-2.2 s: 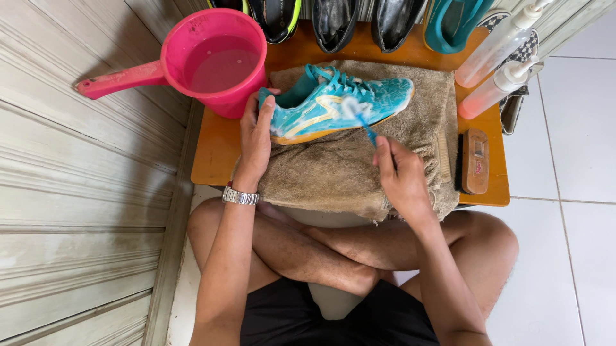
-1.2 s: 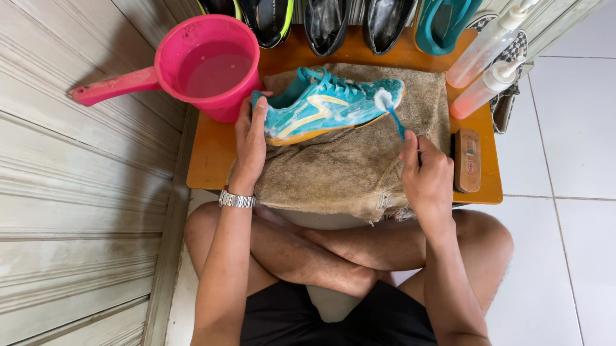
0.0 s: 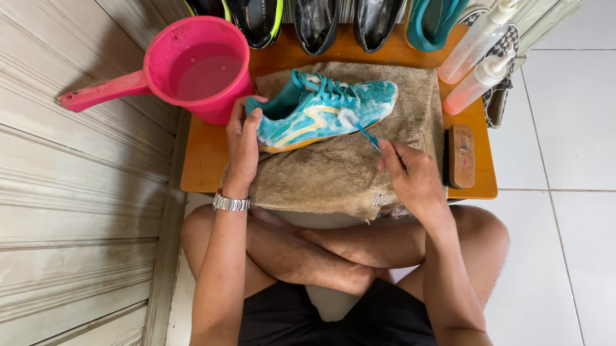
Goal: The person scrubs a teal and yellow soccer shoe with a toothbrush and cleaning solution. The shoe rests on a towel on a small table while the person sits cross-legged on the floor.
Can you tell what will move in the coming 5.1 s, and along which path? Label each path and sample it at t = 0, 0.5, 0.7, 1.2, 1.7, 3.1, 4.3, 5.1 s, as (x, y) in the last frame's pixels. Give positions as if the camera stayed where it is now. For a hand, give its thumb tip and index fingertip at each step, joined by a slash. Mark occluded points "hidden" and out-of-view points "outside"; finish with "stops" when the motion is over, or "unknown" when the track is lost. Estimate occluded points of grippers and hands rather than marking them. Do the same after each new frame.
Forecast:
blue toothbrush: (370, 137) (358, 141) (353, 140) (348, 134) (398, 123) (407, 108) (415, 117) (394, 126)
right hand: (386, 140)/(382, 171) (374, 144)/(368, 172) (364, 146)/(359, 173) (361, 141)/(354, 169) (410, 128)/(401, 160) (419, 105)/(411, 137) (427, 120)/(417, 152) (408, 134)/(400, 165)

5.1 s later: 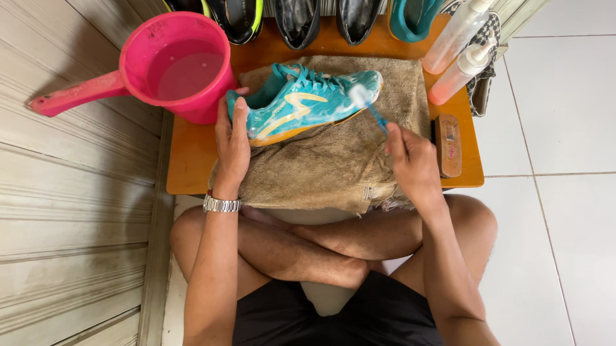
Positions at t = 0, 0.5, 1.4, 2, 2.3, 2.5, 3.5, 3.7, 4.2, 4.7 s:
blue toothbrush: (379, 118) (364, 123) (373, 121) (388, 119) (390, 120) (401, 116) (392, 109) (404, 101) (360, 131) (334, 126)
left hand: (241, 102)/(248, 90) (241, 103)/(248, 92) (242, 105)/(248, 93) (240, 105)/(247, 94) (244, 111)/(249, 99) (251, 116)/(252, 102) (244, 108)/(251, 92) (243, 105)/(249, 90) (241, 105)/(248, 91) (241, 102)/(242, 87)
right hand: (393, 125)/(387, 157) (371, 129)/(372, 140) (377, 129)/(371, 123) (394, 127)/(390, 121) (394, 127)/(390, 122) (404, 120)/(400, 116) (391, 114)/(388, 111) (405, 111)/(400, 111) (367, 139)/(362, 138) (338, 135)/(336, 134)

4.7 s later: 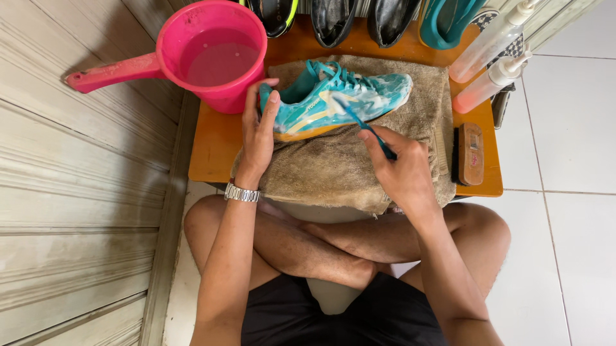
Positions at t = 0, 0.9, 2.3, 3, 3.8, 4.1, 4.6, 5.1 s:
blue toothbrush: (363, 125) (338, 113) (312, 140) (315, 155) (351, 129) (361, 126) (342, 132) (345, 133)
left hand: (275, 94)/(275, 79) (266, 92)/(274, 90) stops
right hand: (367, 134)/(363, 134) (340, 127)/(339, 119) (315, 151)/(312, 146) (323, 165)/(321, 159) (356, 140)/(348, 138) (362, 136)/(360, 127) (357, 145)/(341, 150) (359, 144)/(338, 153)

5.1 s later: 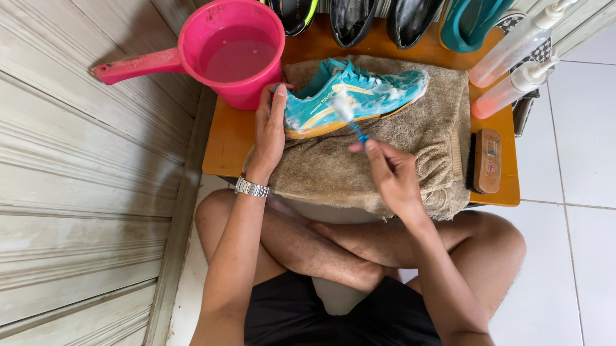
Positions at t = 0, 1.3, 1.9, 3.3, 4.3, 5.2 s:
blue toothbrush: (359, 134) (386, 127) (373, 123) (397, 129) (428, 130) (417, 138)
left hand: (279, 89)/(290, 91) (282, 91)/(291, 91) (283, 92)/(293, 91) (288, 93)/(294, 94) (291, 97)/(304, 86) (298, 105)/(307, 93)
right hand: (372, 146)/(351, 154) (386, 136)/(382, 132) (382, 129)/(380, 128) (407, 139)/(391, 144) (433, 136)/(428, 132) (419, 147)/(412, 143)

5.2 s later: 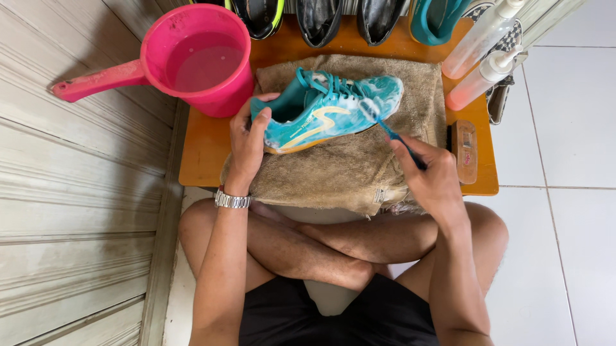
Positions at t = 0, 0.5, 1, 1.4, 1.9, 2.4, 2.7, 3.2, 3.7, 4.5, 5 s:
blue toothbrush: (393, 135) (398, 104) (406, 107) (429, 103) (371, 126) (352, 123) (354, 122) (323, 128) (319, 136) (303, 149) (324, 138)
left hand: (270, 110)/(279, 97) (275, 110)/(285, 93) (259, 103)/(271, 88) (257, 102)/(271, 91) (258, 103)/(271, 92) (257, 101)/(271, 91) (257, 103)/(270, 93) (253, 101)/(270, 92) stops
right hand: (396, 143)/(389, 140) (400, 111)/(394, 112) (414, 115)/(407, 113) (431, 112)/(422, 112) (376, 134)/(369, 136) (356, 132)/(347, 140) (354, 131)/(345, 138) (326, 139)/(319, 147) (317, 144)/(314, 151) (310, 157)/(308, 158) (326, 152)/(323, 154)

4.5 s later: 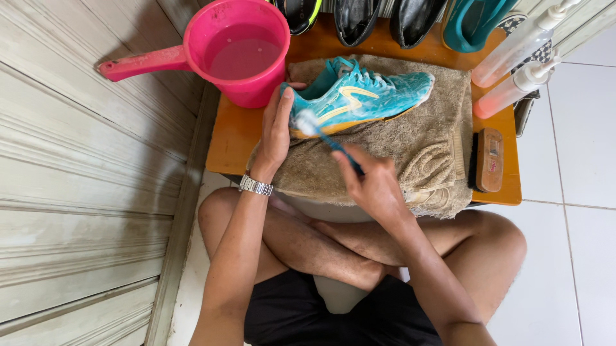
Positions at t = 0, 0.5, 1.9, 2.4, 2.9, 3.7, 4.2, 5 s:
blue toothbrush: (332, 143) (354, 134) (374, 128) (365, 132) (356, 142) (366, 133) (373, 129) (356, 138)
right hand: (339, 152)/(336, 153) (356, 148)/(352, 150) (376, 137)/(368, 138) (367, 143)/(359, 144) (357, 152)/(349, 151) (368, 145)/(360, 145) (374, 139)/(368, 140) (359, 147)/(352, 150)

